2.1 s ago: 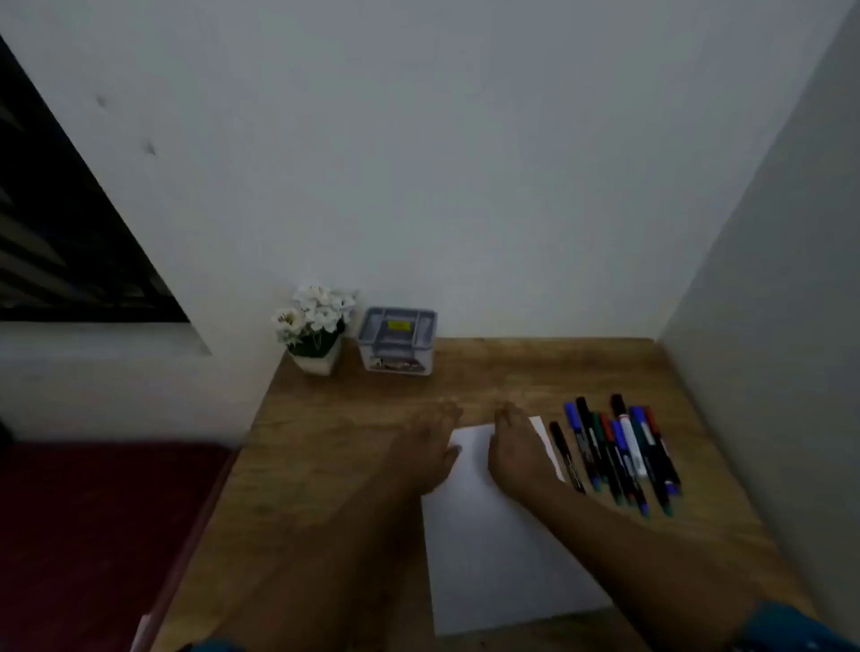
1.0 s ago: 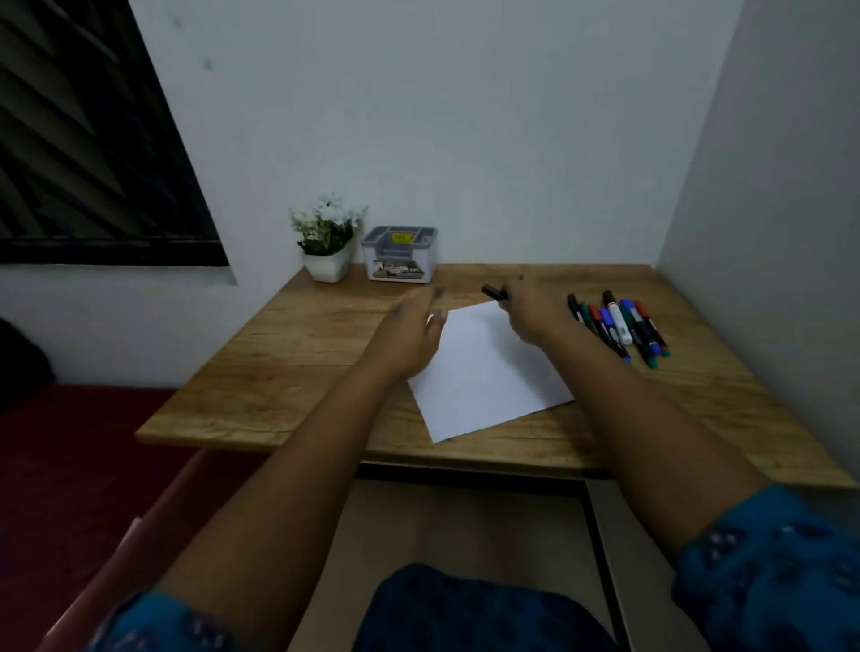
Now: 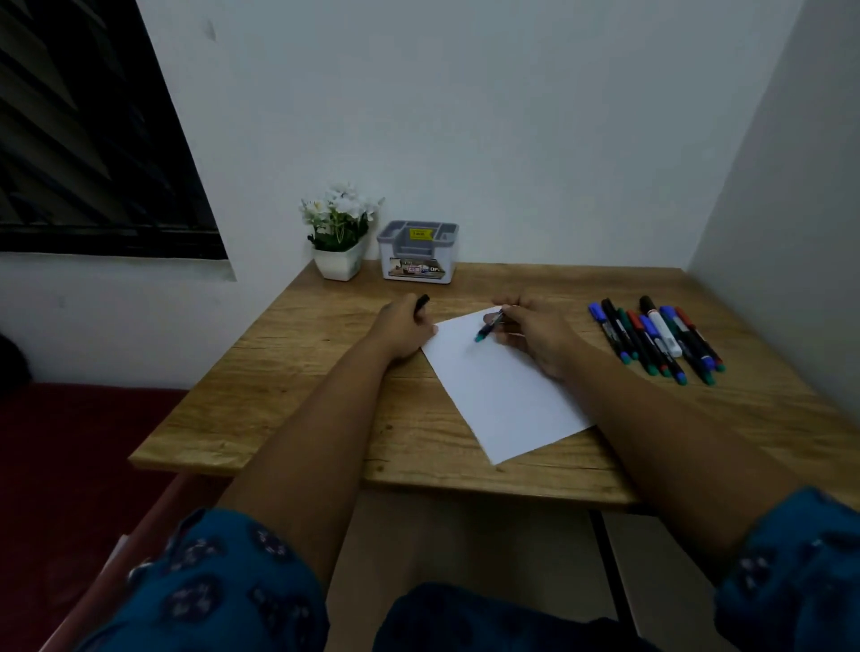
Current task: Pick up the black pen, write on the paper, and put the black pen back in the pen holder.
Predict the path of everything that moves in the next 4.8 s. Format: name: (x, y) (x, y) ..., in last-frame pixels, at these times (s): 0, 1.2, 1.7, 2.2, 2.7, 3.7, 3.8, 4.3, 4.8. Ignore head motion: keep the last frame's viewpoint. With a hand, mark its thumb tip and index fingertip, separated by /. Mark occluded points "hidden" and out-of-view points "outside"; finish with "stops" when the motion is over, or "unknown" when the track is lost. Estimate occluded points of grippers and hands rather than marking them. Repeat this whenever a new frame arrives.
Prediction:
black pen: (492, 324) (435, 300) (430, 312) (434, 308) (436, 308) (437, 306) stops
black pen cap: (421, 304) (382, 313) stops
left hand: (434, 325)/(424, 318) (398, 353)/(381, 324) stops
right hand: (505, 313)/(492, 307) (414, 331)/(409, 332) (410, 341)/(407, 341) (412, 338)/(409, 340) (416, 338)/(412, 339) (417, 336)/(414, 336) stops

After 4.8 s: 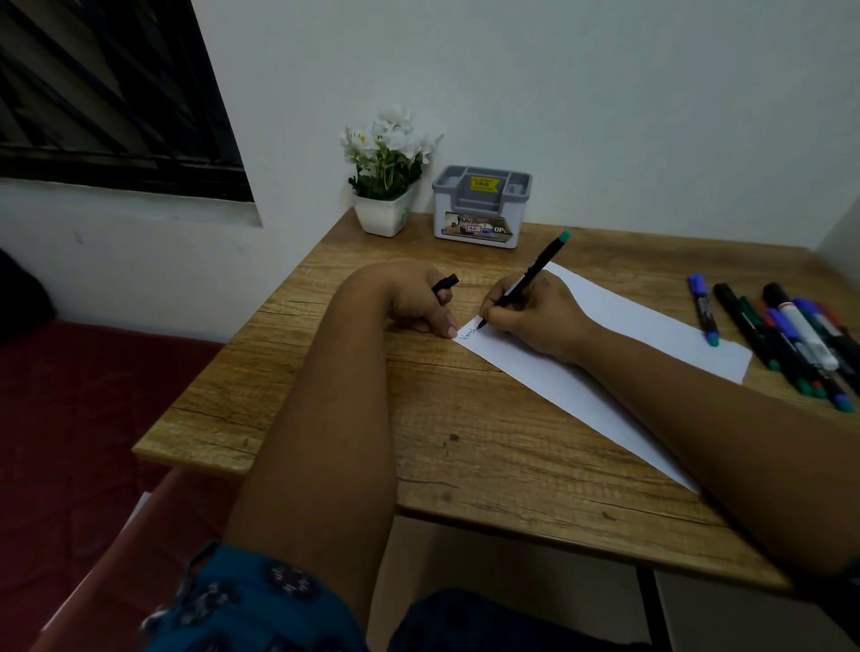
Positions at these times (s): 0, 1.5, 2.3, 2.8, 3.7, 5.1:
black pen: (525, 278) (558, 234) (530, 247) (521, 262) (482, 107) (452, 160)
black pen cap: (445, 284) (487, 248) (472, 246) (478, 254) (496, 67) (450, 146)
left hand: (452, 332)/(442, 297) (491, 232)/(509, 241) (516, 240)/(510, 241) (510, 257)/(495, 259) (429, 207)/(411, 196) (546, 254)/(549, 249)
right hand: (486, 310)/(484, 312) (535, 234)/(532, 236) (533, 240)/(533, 246) (520, 262)/(525, 263) (483, 126)/(512, 39) (715, 306)/(717, 308)

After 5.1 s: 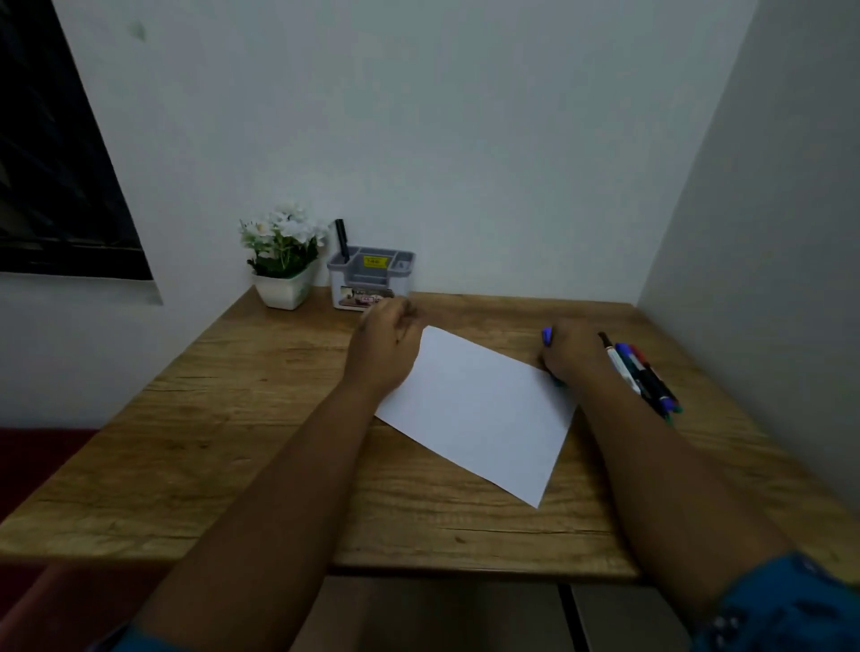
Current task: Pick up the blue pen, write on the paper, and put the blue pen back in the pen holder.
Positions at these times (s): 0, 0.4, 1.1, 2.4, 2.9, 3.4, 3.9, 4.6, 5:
blue pen: (551, 352) (443, 338) (423, 315) (411, 335) (411, 336) (414, 332) (412, 333) (417, 329) (439, 299)
blue pen cap: (547, 336) (476, 334) (352, 331) (345, 342) (346, 342) stops
left hand: (414, 320)/(419, 315) (433, 337)/(433, 329) (380, 353)/(358, 347) (364, 382)/(351, 357) (369, 380)/(356, 355) (370, 380)/(357, 355) (368, 380)/(357, 355) (367, 380)/(357, 356) (375, 370)/(363, 350)
right hand: (558, 353)/(558, 355) (444, 340)/(440, 336) (418, 317)/(414, 320) (390, 370)/(384, 369) (390, 367)/(386, 367) (392, 363)/(388, 362) (392, 362)/(387, 361) (396, 360)/(395, 360) (415, 312)/(422, 313)

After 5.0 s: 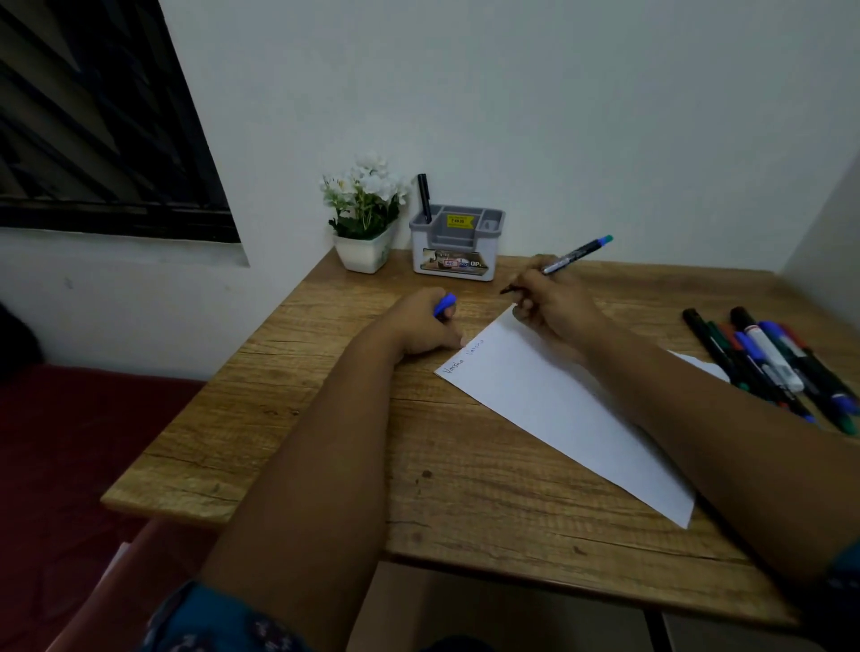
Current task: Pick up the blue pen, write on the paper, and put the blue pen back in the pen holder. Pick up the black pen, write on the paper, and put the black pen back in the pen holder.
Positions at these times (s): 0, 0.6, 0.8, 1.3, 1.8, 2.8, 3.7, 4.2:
blue pen: (558, 263) (514, 278) (516, 276) (504, 267) (472, 271) (488, 202) stops
black pen: (714, 348) (714, 348) (714, 348) (714, 348) (714, 348) hidden (710, 343) (572, 291)
blue pen cap: (445, 305) (461, 300) (470, 289) (461, 268) (453, 248) (490, 186) stops
black pen cap: (693, 320) (693, 320) (693, 320) (693, 320) (693, 320) hidden (684, 319) (533, 287)
left hand: (464, 342)/(452, 320) (479, 319)/(472, 319) (473, 277)/(484, 281) (475, 274)/(472, 283) (471, 272)/(451, 246) (444, 265)/(436, 258) (526, 302)/(517, 303) (532, 278)/(533, 281)
right hand: (512, 279)/(522, 280) (493, 279)/(491, 286) (487, 285)/(484, 281) (495, 274)/(507, 247) (476, 281)/(469, 269) (506, 196)/(498, 162) (694, 316)/(713, 336) (561, 296)/(551, 296)

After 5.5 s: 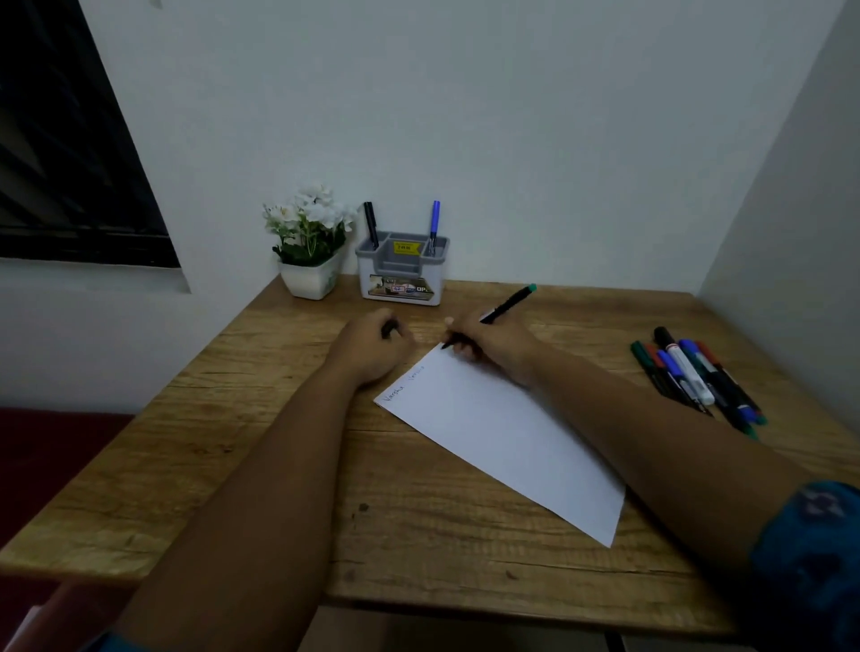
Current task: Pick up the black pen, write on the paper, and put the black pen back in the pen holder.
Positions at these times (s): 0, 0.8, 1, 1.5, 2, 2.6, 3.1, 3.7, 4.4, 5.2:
black pen: (492, 315) (468, 321) (468, 322) (467, 321) (472, 318) (472, 319) (474, 317) (475, 314) (479, 313) (489, 278)
black pen cap: (388, 328) (400, 339) (399, 338) (399, 338) (399, 338) (399, 338) (399, 338) (400, 338) (400, 337) (411, 299)
left hand: (412, 336)/(408, 339) (428, 364)/(428, 353) (427, 363)/(428, 353) (427, 364)/(428, 354) (426, 363)/(430, 354) (426, 365)/(429, 355) (425, 364)/(429, 355) (426, 363)/(431, 354) (426, 363)/(430, 354) (421, 304)/(436, 300)
right hand: (446, 313)/(445, 339) (440, 349)/(439, 350) (438, 350)/(435, 352) (440, 349)/(436, 351) (446, 347)/(443, 349) (447, 346)/(442, 349) (446, 344)/(444, 345) (448, 339)/(450, 342) (450, 337)/(452, 340) (481, 269)/(468, 283)

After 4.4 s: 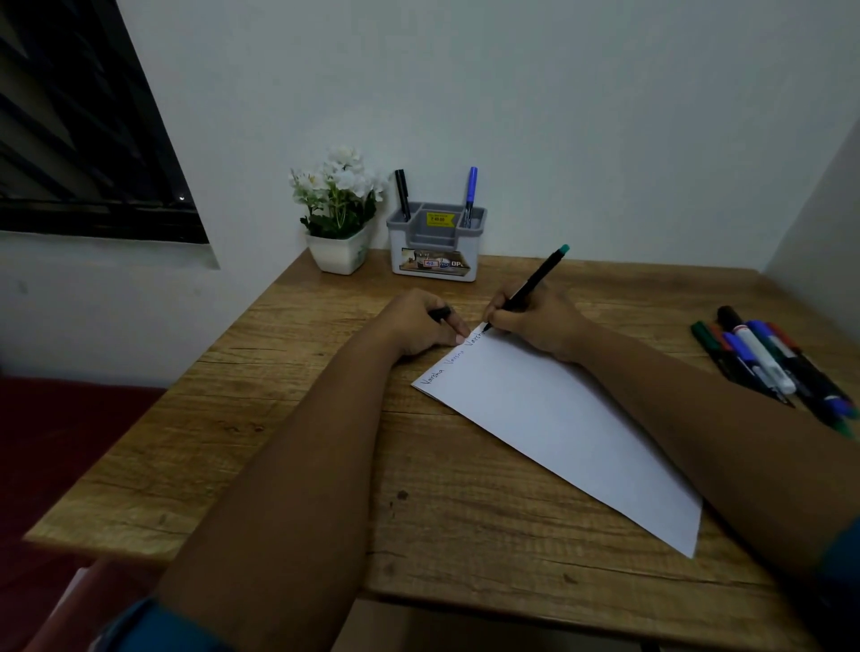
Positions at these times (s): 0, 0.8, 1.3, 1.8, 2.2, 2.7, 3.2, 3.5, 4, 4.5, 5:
black pen: (528, 286) (547, 246) (554, 235) (545, 244) (507, 269) (495, 281) (447, 261) (438, 248) (446, 140) (429, 184) (418, 182)
black pen cap: (439, 313) (452, 271) (461, 282) (437, 280) (435, 269) (446, 271) (399, 245) (415, 206) (446, 99) (428, 173) (415, 173)
left hand: (463, 342)/(468, 332) (460, 278)/(476, 273) (469, 289)/(478, 277) (435, 262)/(457, 264) (425, 259)/(447, 258) (455, 261)/(465, 264) (410, 232)/(411, 237) (412, 230)/(386, 214) (407, 245)/(391, 226) (417, 254)/(399, 234) (471, 270)/(467, 270)
right hand: (489, 315)/(491, 318) (527, 239)/(514, 255) (536, 228)/(536, 242) (527, 240)/(531, 248) (488, 272)/(500, 273) (471, 290)/(477, 270) (470, 251)/(448, 257) (443, 277)/(437, 231) (453, 174)/(459, 71) (441, 186)/(436, 154) (580, 206)/(573, 198)

